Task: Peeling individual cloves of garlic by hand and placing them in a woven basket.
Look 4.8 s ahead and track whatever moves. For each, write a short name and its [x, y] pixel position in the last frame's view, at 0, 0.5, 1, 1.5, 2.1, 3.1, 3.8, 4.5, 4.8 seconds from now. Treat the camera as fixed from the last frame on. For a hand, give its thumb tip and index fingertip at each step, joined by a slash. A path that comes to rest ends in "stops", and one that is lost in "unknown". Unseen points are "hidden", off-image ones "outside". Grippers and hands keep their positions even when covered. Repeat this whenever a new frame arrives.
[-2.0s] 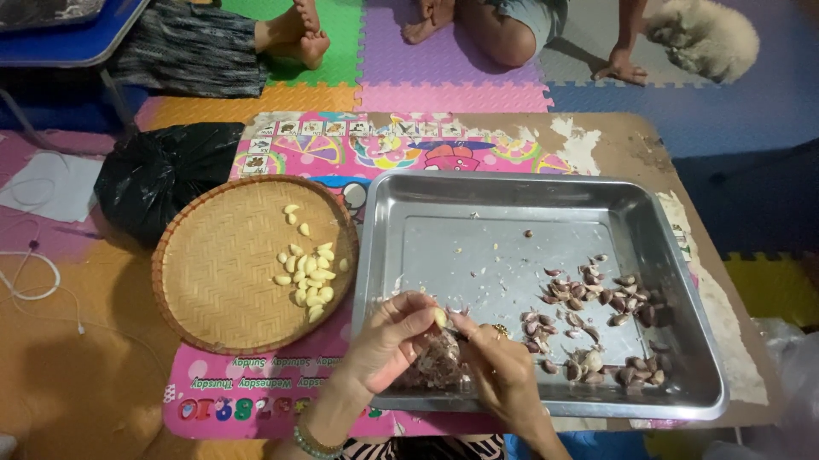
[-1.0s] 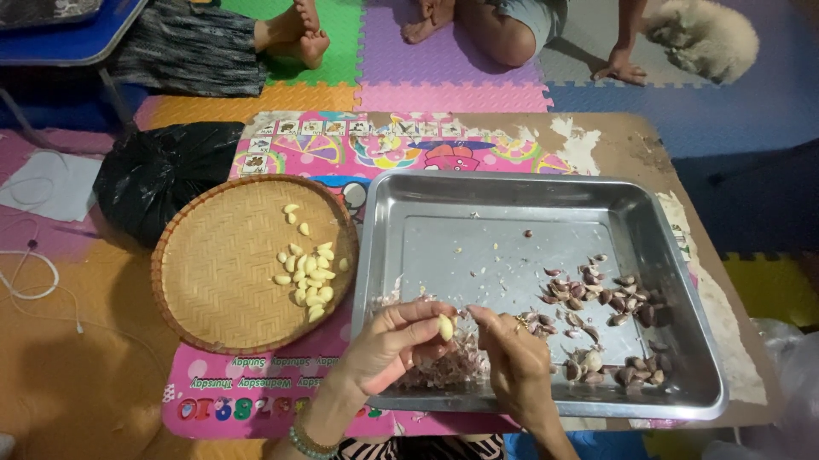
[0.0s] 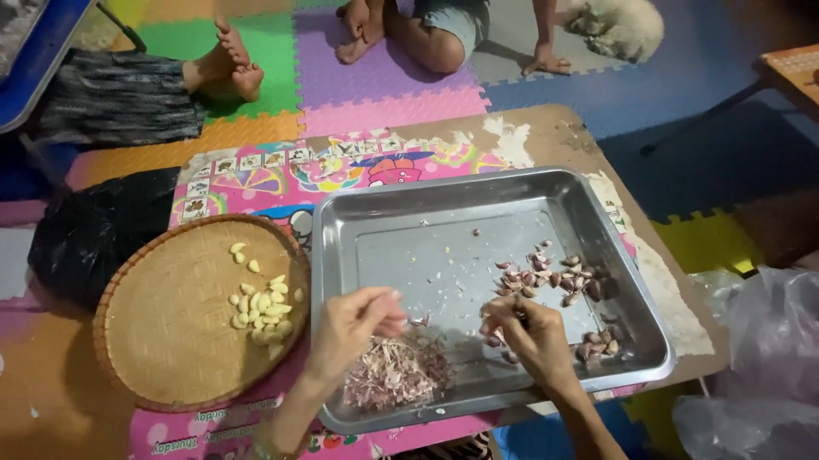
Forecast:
small black-handled knife: [520, 310] [525, 303] [589, 292] [588, 301] [596, 305] [498, 327] [474, 317] [424, 329] [423, 327]
large white-skinned garlic clove: [535, 341] [535, 341] [535, 341] [536, 325] [537, 304] [452, 323] [423, 329] [372, 293] [355, 280]
left hand: [392, 303]/[404, 296] [484, 318]/[490, 302] [510, 338]/[514, 332] [503, 314]/[517, 317] [536, 317]/[543, 301] [456, 343]/[454, 318] [425, 345]/[423, 319] [388, 325]/[391, 305] [375, 365]/[387, 365]
right hand: [498, 310]/[484, 310] [497, 306]/[489, 308] [562, 289]/[552, 276] [568, 297]/[559, 273] [557, 307]/[566, 286] [461, 328]/[448, 330] [435, 324]/[433, 325] [447, 332]/[427, 306] [404, 382]/[392, 344]

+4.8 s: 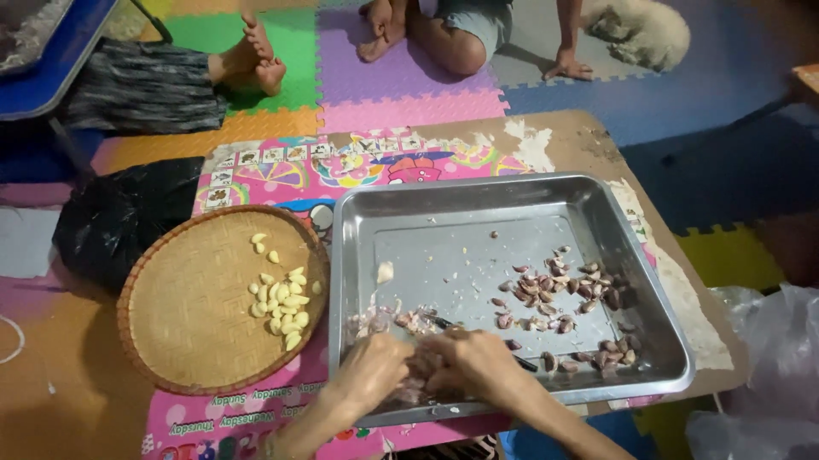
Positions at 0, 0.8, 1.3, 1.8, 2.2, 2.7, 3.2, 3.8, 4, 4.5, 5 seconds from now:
small black-handled knife: [450, 326] hidden hidden [449, 327] [461, 305] [464, 298] [463, 311] [451, 316] [458, 318] [443, 313] [448, 315]
large white-skinned garlic clove: [385, 272] [385, 272] [385, 272] [385, 272] [395, 279] [409, 288] [424, 298] [416, 296] [419, 296] [417, 301] [411, 299]
left hand: [399, 359]/[411, 360] [407, 346]/[410, 348] [414, 341]/[415, 336] [419, 325]/[417, 317] [362, 282]/[381, 272] [406, 318]/[423, 294] [429, 310]/[428, 298] [421, 306]/[410, 280] [422, 305]/[411, 282] [426, 314]/[417, 290] [414, 308]/[403, 291]
right hand: [427, 379]/[418, 340] [458, 342]/[432, 330] [452, 330]/[428, 323] [468, 330]/[465, 315] [473, 322]/[476, 308] [483, 321]/[476, 300] [471, 332]/[467, 305] [506, 347]/[467, 318] [480, 342]/[478, 316] [467, 333]/[454, 321] [478, 336]/[467, 323]

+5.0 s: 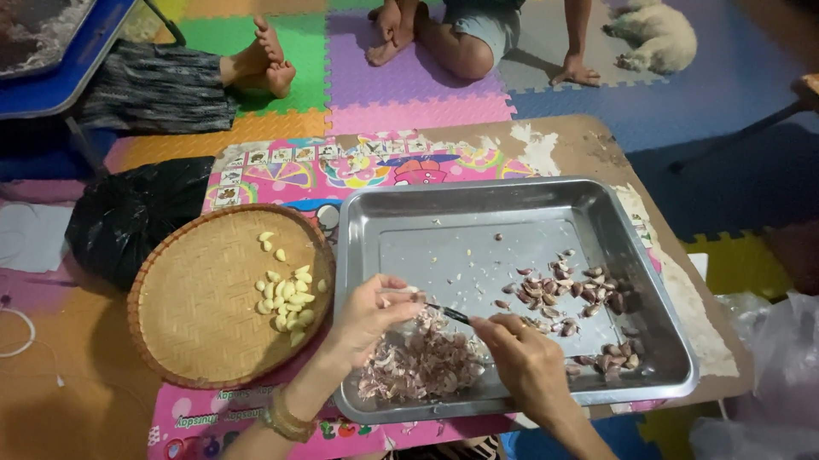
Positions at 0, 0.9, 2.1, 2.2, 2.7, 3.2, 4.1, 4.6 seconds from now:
small black-handled knife: [453, 314] [473, 302] [471, 304] [466, 313] [469, 310] [451, 329] [448, 325] [444, 325]
large white-skinned garlic clove: [417, 298] [415, 278] [436, 298] [438, 302] [426, 302] [425, 308] stops
left hand: [420, 307]/[409, 290] [421, 281]/[418, 270] [414, 306]/[437, 289] [430, 313]/[447, 295] [422, 312]/[426, 287] [423, 319]/[425, 296] [424, 319]/[426, 295] [423, 323]/[426, 302]
right hand: [483, 336]/[472, 323] [488, 324]/[484, 294] [454, 330]/[456, 308] [451, 333]/[450, 311] [470, 328]/[465, 298] [454, 347]/[452, 312] [459, 341]/[449, 309] [462, 342]/[444, 314]

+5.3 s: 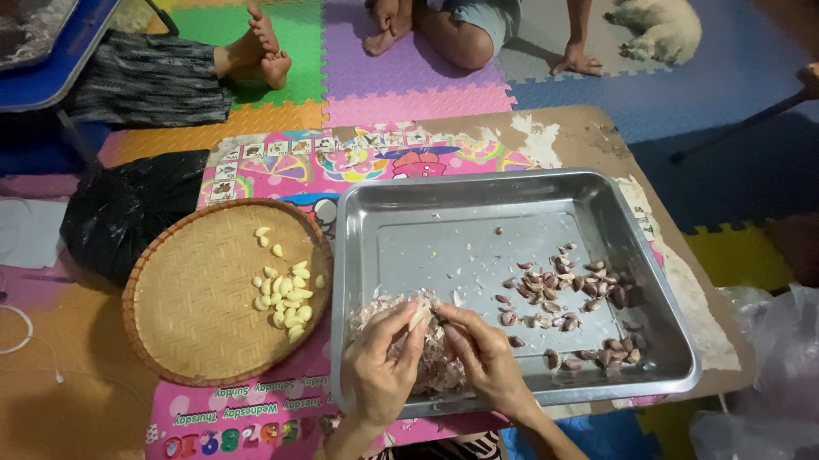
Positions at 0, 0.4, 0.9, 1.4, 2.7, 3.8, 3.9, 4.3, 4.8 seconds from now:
small black-handled knife: [440, 317] [435, 317] [439, 317] [440, 322] [449, 331] stops
left hand: [420, 325]/[412, 306] [414, 324]/[414, 303] [419, 326]/[410, 311] [416, 321]/[419, 303] [421, 319]/[429, 299] stops

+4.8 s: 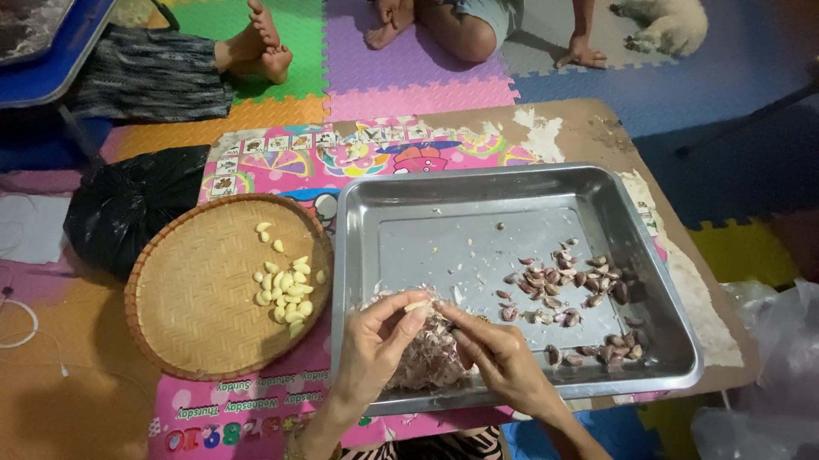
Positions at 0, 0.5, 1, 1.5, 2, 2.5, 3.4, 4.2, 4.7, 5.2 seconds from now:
small black-handled knife: [448, 323] [448, 324] [447, 324] [472, 305] [450, 323] [447, 323] [440, 318] stops
right hand: [457, 339]/[442, 305] [459, 339]/[442, 303] [455, 339]/[440, 302] [479, 316]/[467, 292] [457, 337]/[444, 301] [450, 340]/[437, 307] [448, 331]/[437, 305] [452, 334]/[436, 307] [446, 338]/[436, 300] [443, 334]/[430, 303]

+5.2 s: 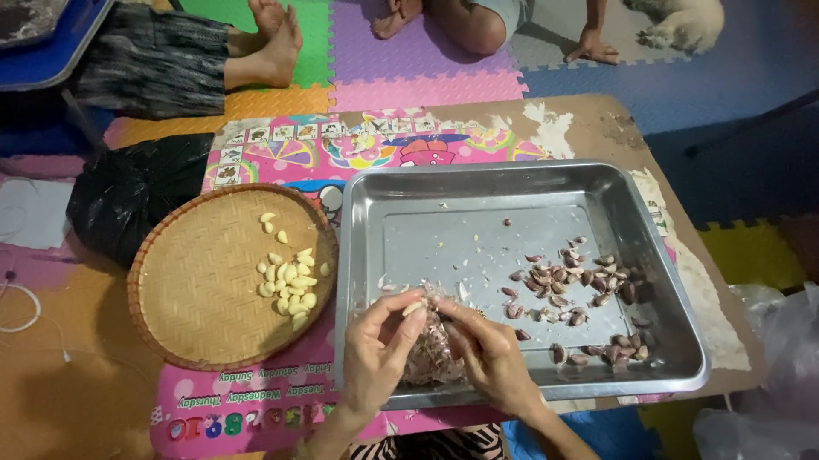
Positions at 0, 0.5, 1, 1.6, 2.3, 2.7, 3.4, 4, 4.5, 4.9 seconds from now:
small black-handled knife: [442, 316] [443, 315] [449, 317] [455, 319] [453, 314] [454, 314] [464, 322] [454, 322] [473, 315] [487, 309]
large white-skinned garlic clove: [416, 305] [419, 305] [429, 303] [432, 303] [434, 304] [433, 307] stops
left hand: [419, 316]/[423, 295] [420, 316]/[421, 299] [419, 315]/[424, 298] [423, 309]/[428, 289] [424, 311]/[428, 291] [424, 315]/[432, 296] stops
right hand: [451, 331]/[439, 299] [454, 326]/[444, 297] [469, 314]/[456, 293] [460, 329]/[452, 291] [461, 324]/[446, 298] [465, 324]/[450, 297] [471, 340]/[460, 304] [483, 334]/[453, 315] [479, 326]/[463, 306] [495, 323]/[485, 301]

